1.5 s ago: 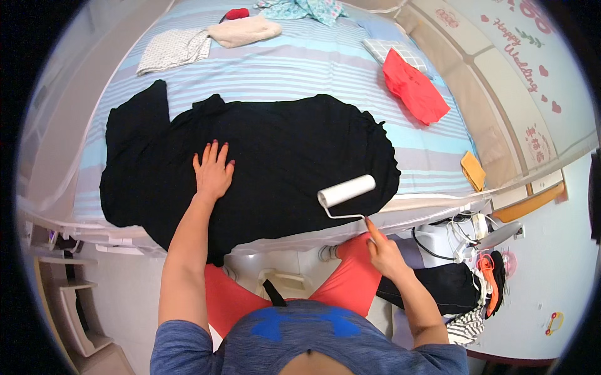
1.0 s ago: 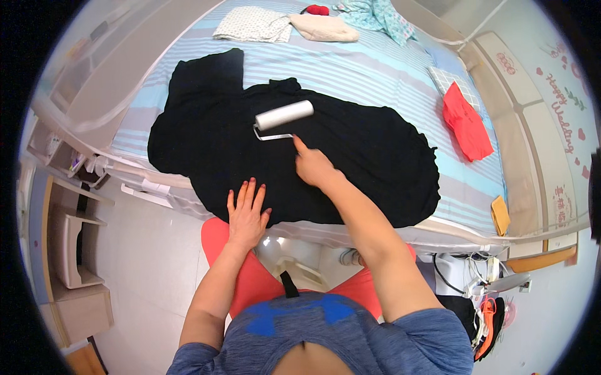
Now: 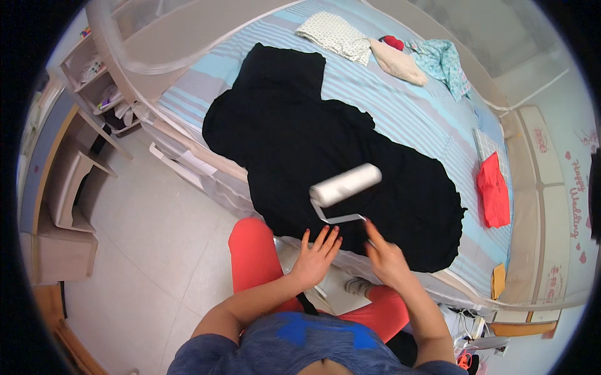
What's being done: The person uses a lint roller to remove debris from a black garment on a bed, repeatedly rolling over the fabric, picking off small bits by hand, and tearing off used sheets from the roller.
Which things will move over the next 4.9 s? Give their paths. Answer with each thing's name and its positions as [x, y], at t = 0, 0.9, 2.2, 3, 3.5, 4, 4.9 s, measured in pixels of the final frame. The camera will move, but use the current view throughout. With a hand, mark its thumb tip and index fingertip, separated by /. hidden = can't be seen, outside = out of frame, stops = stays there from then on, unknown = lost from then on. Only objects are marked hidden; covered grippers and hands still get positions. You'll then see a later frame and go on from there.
white lint roller: [346, 185] [247, 67] [393, 158] [350, 207] [350, 180] [430, 182] [482, 214]
left hand: [328, 260]/[338, 241] [321, 260]/[336, 247] [287, 139]/[288, 122] [283, 138]/[285, 122] [279, 136]/[282, 121] [350, 186]/[355, 167] [350, 245]/[367, 229]
right hand: [366, 244]/[366, 216] [263, 102]/[262, 85] [390, 220]/[398, 194] [368, 263]/[370, 237] [364, 237]/[365, 211] [421, 220]/[427, 205] [458, 242]/[469, 235]

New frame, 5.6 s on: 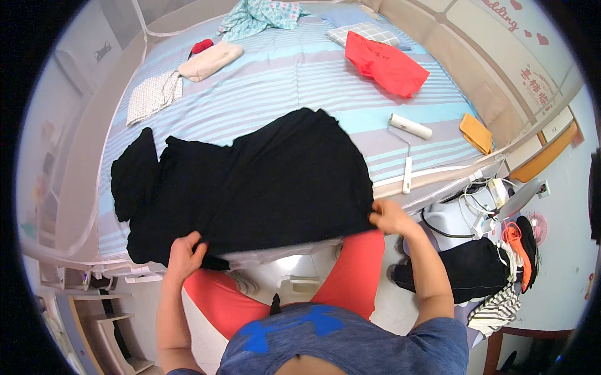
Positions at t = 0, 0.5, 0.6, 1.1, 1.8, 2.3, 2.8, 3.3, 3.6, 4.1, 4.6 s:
white lint roller: [411, 127] [411, 127] [411, 127] [411, 127] [411, 127] [411, 127] [411, 127] [400, 105] [246, 149] [235, 160] [187, 183]
long black garment: [258, 192] [262, 211] [260, 215] [260, 200] [252, 186] [242, 179] [236, 191] stops
left hand: [205, 245]/[199, 245] [200, 182]/[194, 165] [201, 173]/[196, 157] [152, 151]/[148, 153] [217, 202]/[208, 179] [201, 250]/[201, 246] [248, 227]/[242, 211] [281, 227]/[278, 205] [273, 221]/[266, 198] [275, 221]/[267, 199] [257, 245]/[249, 224]
right hand: [371, 216]/[375, 215] [316, 139]/[331, 126] [308, 140]/[320, 128] [329, 90]/[333, 90] [327, 169]/[335, 152] [345, 177]/[356, 178] [418, 163]/[426, 166] [402, 164]/[411, 160] [288, 189]/[282, 169] [272, 187]/[264, 171] [237, 209]/[217, 193]

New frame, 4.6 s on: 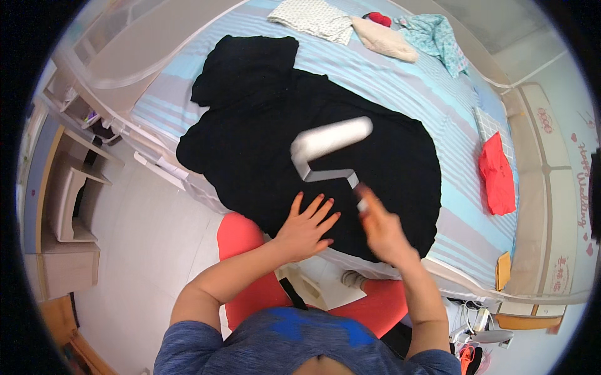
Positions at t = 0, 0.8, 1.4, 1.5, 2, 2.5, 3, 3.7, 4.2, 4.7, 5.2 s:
white lint roller: [332, 139] [286, 99] [369, 115] [371, 97] [370, 115] [373, 127] [379, 186] [376, 187] [376, 187] [374, 187] [380, 188]
right hand: [362, 208]/[360, 180] [308, 145]/[310, 128] [374, 162]/[378, 147] [381, 134]/[381, 124] [371, 166]/[376, 152] [378, 180]/[382, 164] [384, 251]/[392, 228] [381, 253]/[391, 228] [382, 252]/[391, 228] [382, 253]/[391, 228] [401, 210]/[401, 204]

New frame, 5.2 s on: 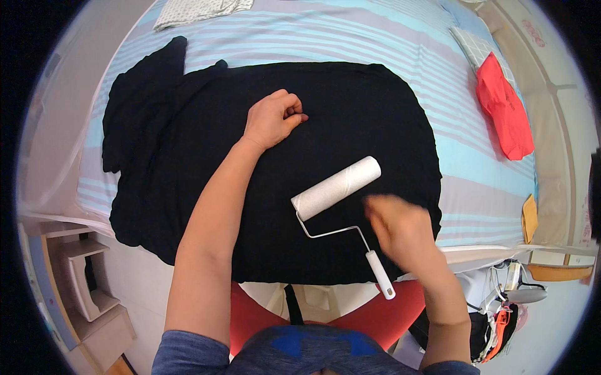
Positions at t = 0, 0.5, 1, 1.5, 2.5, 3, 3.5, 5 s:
white lint roller: [336, 188] [336, 188] [336, 188] [336, 188] [336, 188] [358, 210] [322, 163] [256, 197]
left hand: [302, 118]/[294, 113] [304, 117]/[297, 111] [307, 116]/[299, 111] [307, 116]/[299, 112] [307, 114]/[299, 111] [297, 133]/[295, 109] [265, 134]/[266, 110] [196, 178]/[195, 153]
right hand: [374, 214]/[372, 204] [328, 138]/[319, 131] [340, 148]/[328, 140] [343, 149]/[333, 145] [357, 155]/[347, 148] [381, 269]/[388, 262] [359, 221]/[355, 189] [308, 243]/[298, 215]

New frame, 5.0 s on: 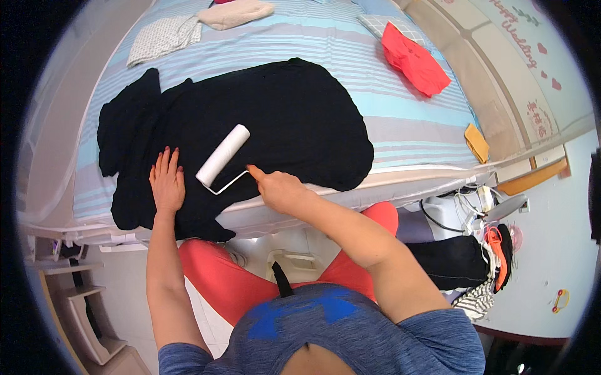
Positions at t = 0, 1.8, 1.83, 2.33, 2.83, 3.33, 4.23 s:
white lint roller: [224, 155] [391, 115] [401, 113] [419, 126] stops
long black garment: [249, 141] [234, 171] [234, 171] [238, 170] [245, 161] [287, 170] [255, 140]
left hand: [177, 169]/[174, 150] [244, 171]/[234, 166] [241, 168]/[230, 161] [275, 190]/[278, 183] [341, 182]/[345, 176] [338, 188]/[345, 180] [157, 93]/[152, 93]
right hand: [269, 188]/[257, 170] [411, 162]/[406, 150] [418, 158]/[413, 147] [391, 140]/[401, 128] [395, 112]/[395, 103] [425, 144]/[425, 137] [292, 39]/[297, 36]

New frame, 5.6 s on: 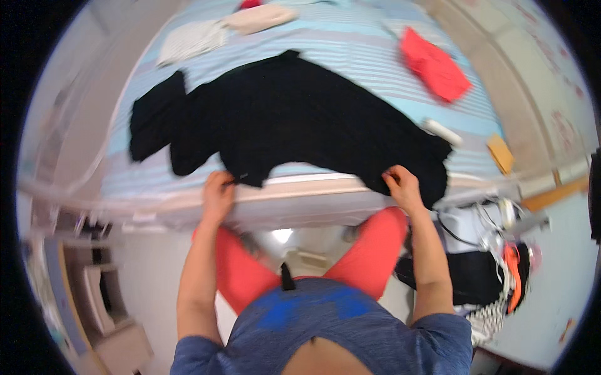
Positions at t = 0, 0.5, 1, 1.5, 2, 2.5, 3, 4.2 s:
white lint roller: [443, 132] [443, 132] [443, 132] [468, 123] [279, 143] [248, 163] [244, 159] [280, 138]
long black garment: [300, 117] [328, 128] [330, 123] [287, 119] [282, 116] [285, 116] [289, 115] [279, 119]
left hand: [230, 187]/[229, 181] [210, 197]/[210, 192] [214, 200]/[212, 195] [221, 192]/[218, 193] [226, 176]/[224, 185] [230, 175]/[229, 181] [224, 175]/[224, 182] [219, 166]/[217, 161]
right hand: [387, 177]/[389, 174] [433, 164]/[442, 163] [423, 165]/[421, 169] [450, 153]/[455, 160] [335, 184]/[323, 164] [293, 189]/[281, 172] [286, 182]/[280, 169] [311, 178]/[305, 163]

